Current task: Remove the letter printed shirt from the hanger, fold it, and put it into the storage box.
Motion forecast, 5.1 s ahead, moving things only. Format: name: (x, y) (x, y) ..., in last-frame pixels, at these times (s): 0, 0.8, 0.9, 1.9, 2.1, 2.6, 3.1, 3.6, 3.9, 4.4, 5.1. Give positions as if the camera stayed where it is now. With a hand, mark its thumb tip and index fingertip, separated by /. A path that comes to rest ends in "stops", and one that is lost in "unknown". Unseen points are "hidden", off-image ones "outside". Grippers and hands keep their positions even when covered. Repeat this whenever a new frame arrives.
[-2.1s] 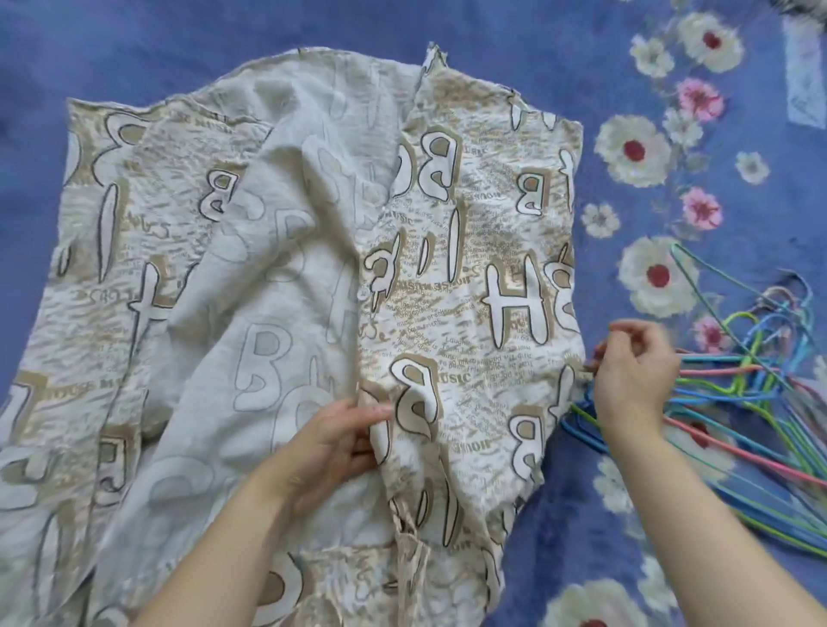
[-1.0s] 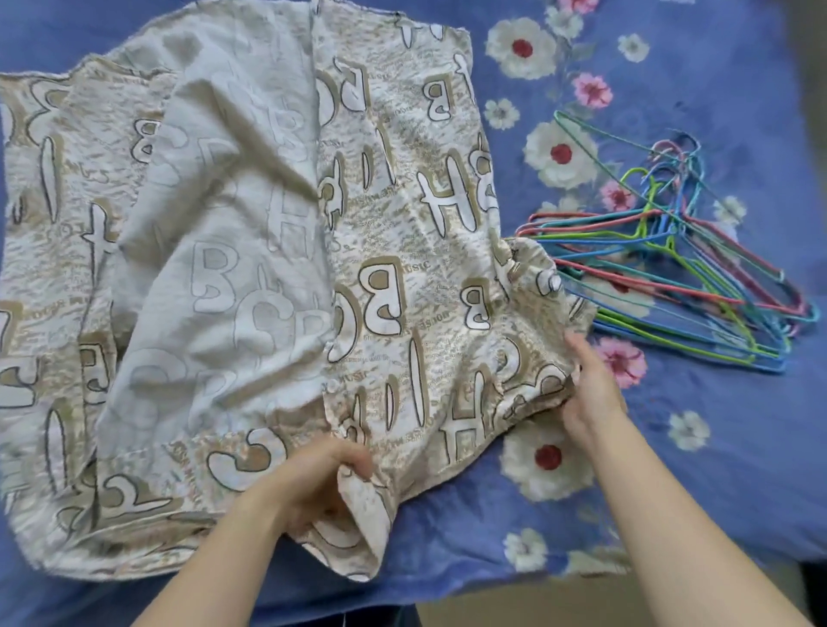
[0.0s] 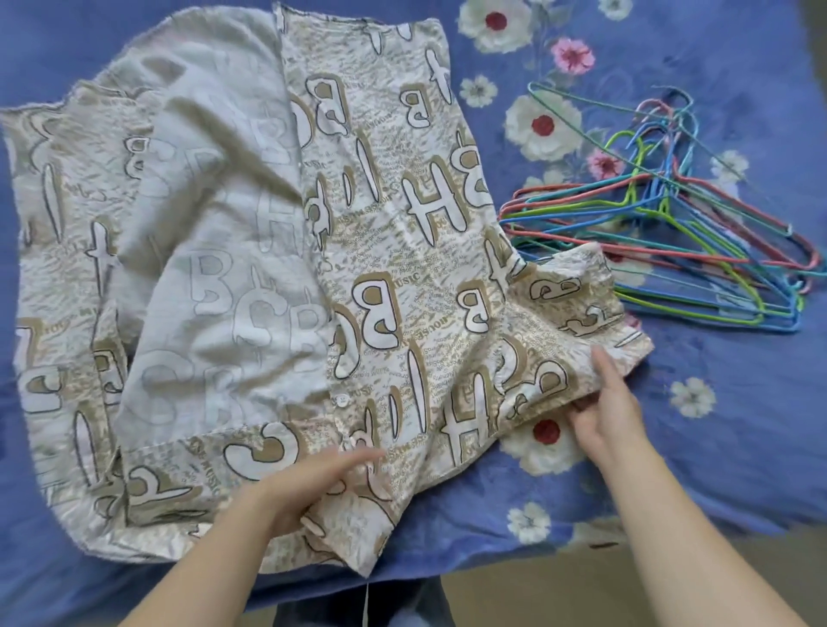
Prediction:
beige letter-printed shirt: (265, 284) (283, 293) (280, 296) (201, 287) (145, 263) (277, 260) (292, 243) (274, 220) (293, 244) (272, 230) (276, 257)
left hand: (398, 438)/(374, 437) (150, 418)/(109, 399) (101, 418)/(22, 432) (75, 440)/(69, 420) (18, 443)/(24, 391) (221, 349)/(247, 314) (112, 122)/(110, 92) outside/(35, 25) (84, 58)/(50, 57) (135, 104)/(120, 81) (94, 395)/(92, 423)
right hand: (583, 346)/(579, 343) (313, 430)/(329, 371) (301, 420)/(320, 367) (66, 300)/(96, 317) (52, 274)/(60, 275) (325, 243)/(329, 247) (246, 94)/(252, 97) (295, 7)/outside (236, 60)/(270, 58) (270, 111)/(281, 100) (257, 388)/(260, 387)

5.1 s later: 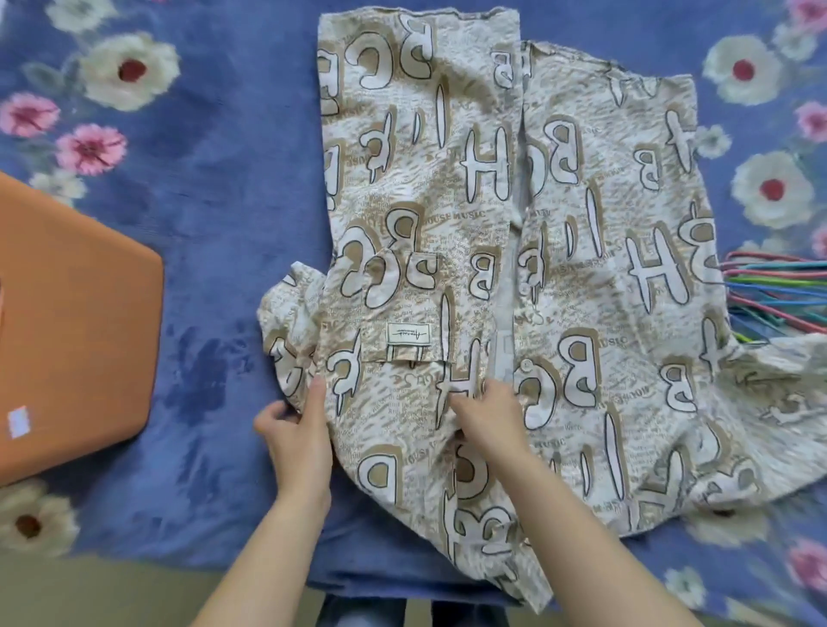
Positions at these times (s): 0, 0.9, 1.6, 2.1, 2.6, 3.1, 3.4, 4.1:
beige letter-printed shirt: (510, 278) (502, 300) (506, 297) (511, 324) (513, 331) (510, 339) (498, 332) (525, 350)
left hand: (326, 374)/(304, 395) (296, 408)/(302, 400) (479, 507)/(432, 504) (461, 531)/(436, 560) (495, 575)/(510, 568) (588, 450)/(586, 425) (685, 493)/(698, 429) (641, 427)/(622, 404)
right hand: (458, 397)/(467, 399) (460, 455)/(477, 459) (535, 546)/(535, 494) (513, 555)/(540, 545) (534, 571)/(529, 569) (746, 439)/(773, 438) (794, 461)/(810, 470) (725, 462)/(719, 413)

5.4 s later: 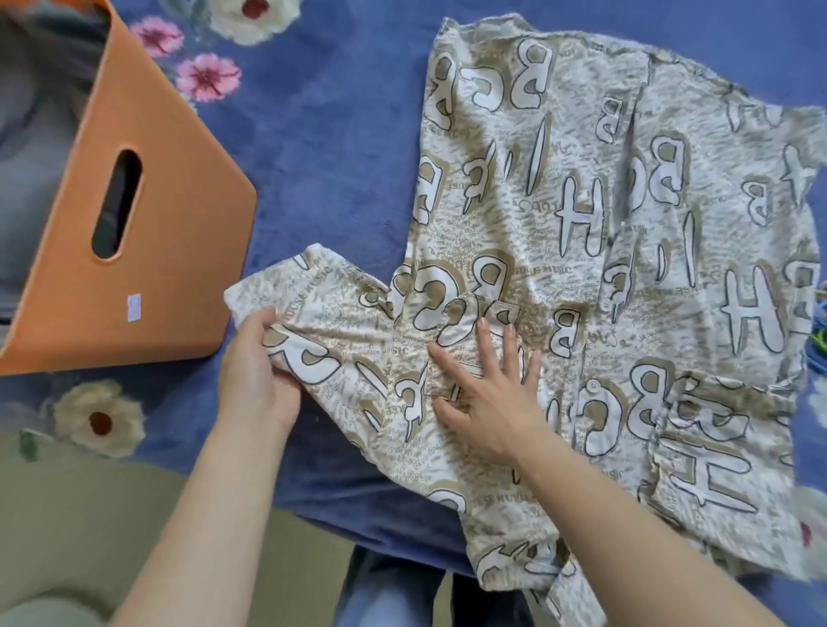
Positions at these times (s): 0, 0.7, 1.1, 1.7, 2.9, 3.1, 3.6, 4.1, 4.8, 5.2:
beige letter-printed shirt: (594, 317) (594, 306) (595, 314) (597, 322) (605, 494) (640, 466) (600, 356) (611, 345) (603, 362) (574, 398)
left hand: (281, 308)/(290, 296) (396, 434)/(429, 417) (417, 436)/(436, 439) (486, 445)/(484, 375) (510, 608)/(506, 616) (518, 533)/(517, 547) (521, 251)/(489, 251) (454, 234)/(410, 214) (367, 377)/(367, 435) (377, 379)/(343, 363)
right hand: (432, 390)/(435, 335) (521, 360)/(525, 343) (488, 410)/(498, 396) (529, 460)/(519, 425) outside (766, 558)/(751, 562) (742, 292)/(764, 295) (698, 320)/(718, 272) (754, 479)/(748, 461) (736, 475)/(750, 474)

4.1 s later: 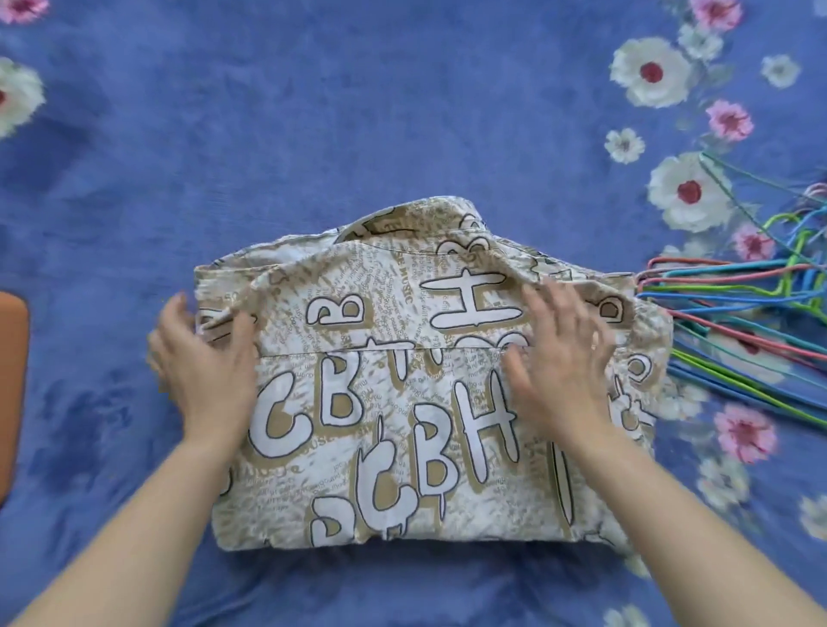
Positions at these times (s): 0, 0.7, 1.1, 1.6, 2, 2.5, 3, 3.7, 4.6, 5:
beige letter-printed shirt: (433, 394) (430, 414) (410, 457) (398, 450) (384, 430) (372, 433) (383, 456) (246, 457) (288, 425) (297, 425)
left hand: (242, 315)/(192, 302) (154, 507)/(159, 579) (175, 502)/(135, 491) (433, 314)/(401, 273) (502, 345)/(470, 296) outside/(566, 539) (508, 595)/(556, 547) (158, 578)/(173, 525) (246, 351)/(243, 301) (233, 427)/(231, 371)
right hand: (516, 347)/(526, 293) (606, 491)/(605, 469) (586, 494)/(608, 483) (617, 357)/(635, 406) (616, 362)/(638, 408) (623, 374)/(610, 382) (552, 377)/(549, 367) (199, 380)/(221, 323) (323, 440)/(364, 383) (337, 358)/(359, 306)

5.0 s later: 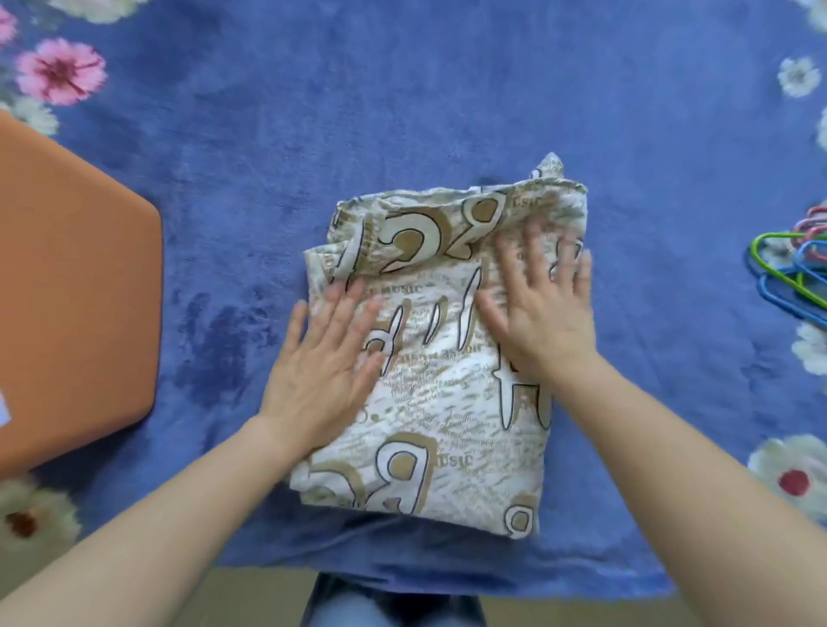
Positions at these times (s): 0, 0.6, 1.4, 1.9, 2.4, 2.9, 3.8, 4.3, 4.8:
beige letter-printed shirt: (439, 356) (436, 361) (462, 404) (467, 401) (476, 304) (453, 282) (451, 292) (456, 287) (501, 343)
left hand: (380, 352)/(372, 296) (323, 397)/(271, 369) (283, 477)/(356, 402) (341, 439)/(413, 423) (364, 325)/(350, 281) (306, 255)/(332, 291) (341, 263)/(322, 232) (373, 291)/(370, 298) (364, 440)/(318, 387)
right hand: (479, 290)/(501, 238) (535, 455)/(536, 427) (633, 469)/(584, 424) (593, 461)/(528, 427) (581, 300)/(585, 306) (559, 181)/(568, 234) (531, 268)/(557, 230) (510, 327)/(486, 317) (560, 321)/(536, 300)

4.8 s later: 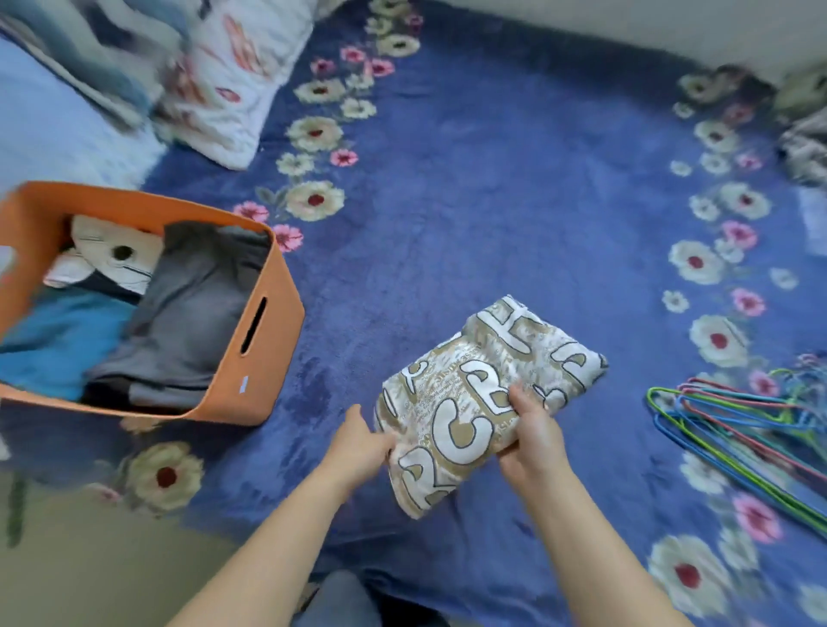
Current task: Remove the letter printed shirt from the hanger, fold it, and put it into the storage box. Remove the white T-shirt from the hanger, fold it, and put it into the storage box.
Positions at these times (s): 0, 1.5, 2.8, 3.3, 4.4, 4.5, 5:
beige letter-printed shirt: (476, 398) (37, 294) (65, 296) (93, 294) hidden hidden hidden
left hand: (403, 434)/(378, 413) outside (58, 257)/(64, 217) (55, 380)/(63, 271) outside outside outside
right hand: (500, 388)/(494, 381) (77, 267)/(101, 275) (77, 283)/(122, 245) (70, 377)/(100, 281) outside outside unknown

